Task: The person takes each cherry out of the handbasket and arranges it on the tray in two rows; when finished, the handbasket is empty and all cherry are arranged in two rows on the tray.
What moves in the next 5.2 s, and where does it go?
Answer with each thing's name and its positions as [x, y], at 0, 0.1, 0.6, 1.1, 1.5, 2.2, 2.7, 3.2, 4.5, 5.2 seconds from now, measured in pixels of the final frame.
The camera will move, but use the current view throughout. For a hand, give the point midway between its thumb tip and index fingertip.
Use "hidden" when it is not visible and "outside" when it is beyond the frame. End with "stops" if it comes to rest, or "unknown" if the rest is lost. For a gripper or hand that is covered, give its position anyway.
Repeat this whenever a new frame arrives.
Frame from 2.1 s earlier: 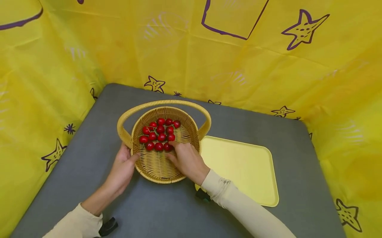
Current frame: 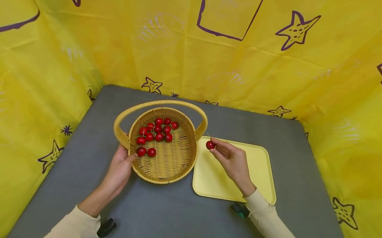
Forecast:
red cherry: [152, 152] [152, 152] [152, 152] [152, 152] [152, 152] [152, 152] [152, 152] [148, 154] [160, 149] [216, 143]
right hand: [209, 147] [208, 146] [204, 147] [203, 149] [203, 147] [176, 147] [149, 150] [146, 153] [157, 150] [214, 144]

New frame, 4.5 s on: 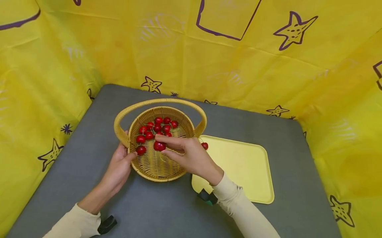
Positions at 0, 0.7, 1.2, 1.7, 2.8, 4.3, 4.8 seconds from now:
red cherry: [159, 145] [215, 140] [216, 143] [213, 145] stops
right hand: [156, 148] [213, 142] [214, 144] [212, 146] [213, 146] [142, 144] [138, 150]

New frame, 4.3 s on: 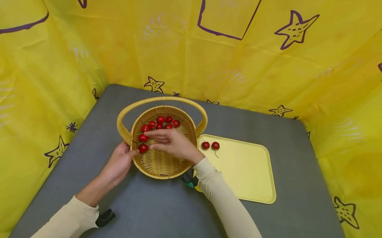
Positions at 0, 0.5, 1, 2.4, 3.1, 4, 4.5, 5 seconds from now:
red cherry: [143, 149] [143, 149] [142, 149] [180, 138] [227, 141] [224, 146] stops
right hand: [144, 142] [141, 148] [139, 150] [179, 139] [228, 143] [224, 147] [225, 147] [217, 139]

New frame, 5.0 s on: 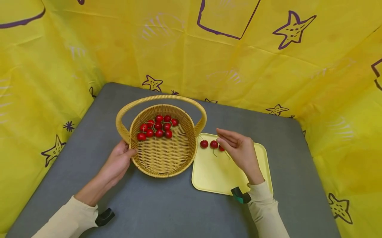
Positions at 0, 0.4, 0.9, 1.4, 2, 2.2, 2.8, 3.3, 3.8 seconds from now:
right hand: [216, 137] [187, 135] [162, 127] [142, 135] [141, 135] [140, 136] [138, 136] stops

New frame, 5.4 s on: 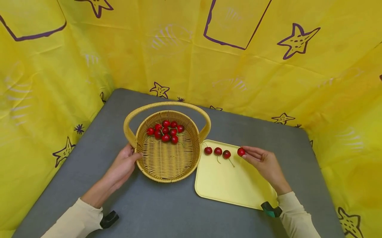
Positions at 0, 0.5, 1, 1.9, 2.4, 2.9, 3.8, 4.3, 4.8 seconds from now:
right hand: [241, 153] [237, 155] [236, 156] [229, 141] [188, 140] [169, 134] [160, 138] stops

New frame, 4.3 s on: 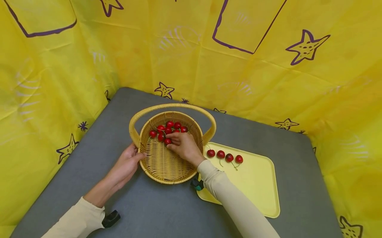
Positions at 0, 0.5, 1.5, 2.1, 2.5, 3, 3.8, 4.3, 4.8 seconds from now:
red cherry: [168, 141] [168, 139] [232, 154] [254, 165] [250, 163] stops
right hand: [163, 142] [164, 139] [234, 157] [254, 167] [251, 165] [248, 165] [252, 160] [236, 150] [189, 145]

